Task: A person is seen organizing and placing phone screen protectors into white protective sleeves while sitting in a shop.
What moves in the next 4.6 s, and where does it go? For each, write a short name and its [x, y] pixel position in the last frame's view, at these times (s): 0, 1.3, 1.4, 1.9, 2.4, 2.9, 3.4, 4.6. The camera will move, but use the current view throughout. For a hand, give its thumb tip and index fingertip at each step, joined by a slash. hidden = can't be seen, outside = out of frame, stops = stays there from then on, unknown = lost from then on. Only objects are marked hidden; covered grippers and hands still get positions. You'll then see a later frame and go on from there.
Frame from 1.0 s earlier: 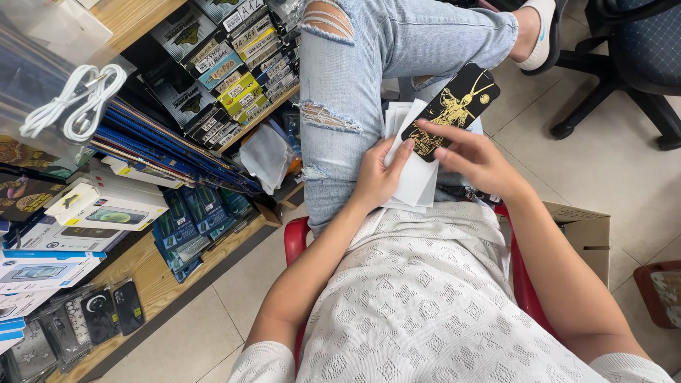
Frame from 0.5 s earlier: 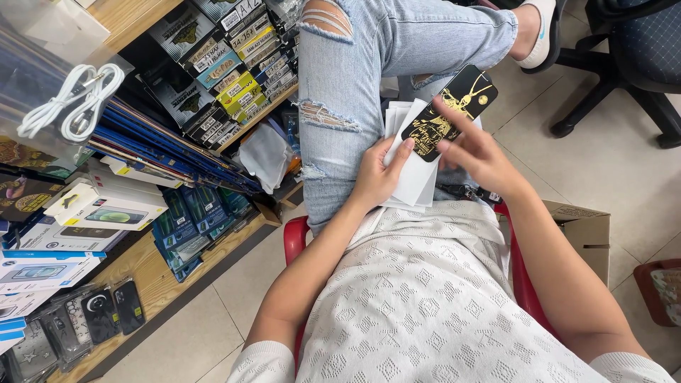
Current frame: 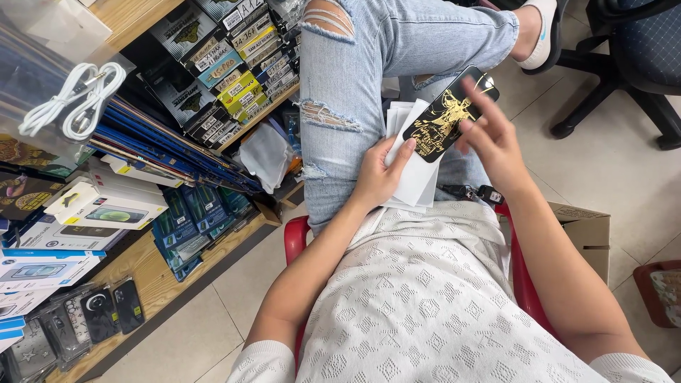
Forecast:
black and gold screen protector: [450, 114] [511, 90] [506, 93] [473, 110] [450, 128] [426, 165] [442, 157] hidden
white protective sleeve: [413, 168] [421, 176] [422, 177] [422, 179] [420, 178] [420, 175] [439, 158] [523, 225]
stack of white sleeves: [404, 154] [413, 132] [413, 131] [409, 132] [407, 133] [408, 133] [411, 140] [425, 159]
left hand: [417, 140]/[419, 154] [420, 149]/[423, 160] [426, 148]/[427, 157] [422, 148]/[427, 155] [418, 148]/[420, 158] [421, 144]/[426, 151] [411, 147]/[418, 146] [418, 144]/[434, 150]
right hand: [464, 126]/[467, 89] [517, 86]/[512, 100] [509, 94]/[507, 102] [465, 114]/[467, 117] [455, 127]/[473, 89] [439, 148]/[441, 124] [460, 127]/[467, 112] [528, 237]/[534, 227]

